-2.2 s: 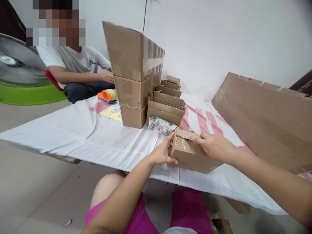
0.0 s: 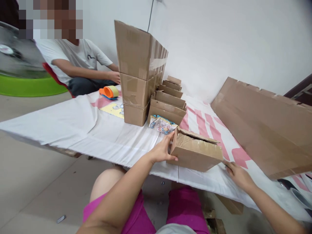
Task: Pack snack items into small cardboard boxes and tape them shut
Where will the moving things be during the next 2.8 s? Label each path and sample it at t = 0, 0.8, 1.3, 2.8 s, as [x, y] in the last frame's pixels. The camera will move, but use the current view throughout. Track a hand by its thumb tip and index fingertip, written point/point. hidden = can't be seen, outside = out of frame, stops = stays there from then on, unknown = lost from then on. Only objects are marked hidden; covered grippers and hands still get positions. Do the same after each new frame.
left hand: [178, 162]/[174, 131] [175, 156]/[170, 128] stops
right hand: [227, 166]/[222, 160] [240, 168]/[226, 154] [219, 170]/[219, 168] [215, 146]/[213, 145]

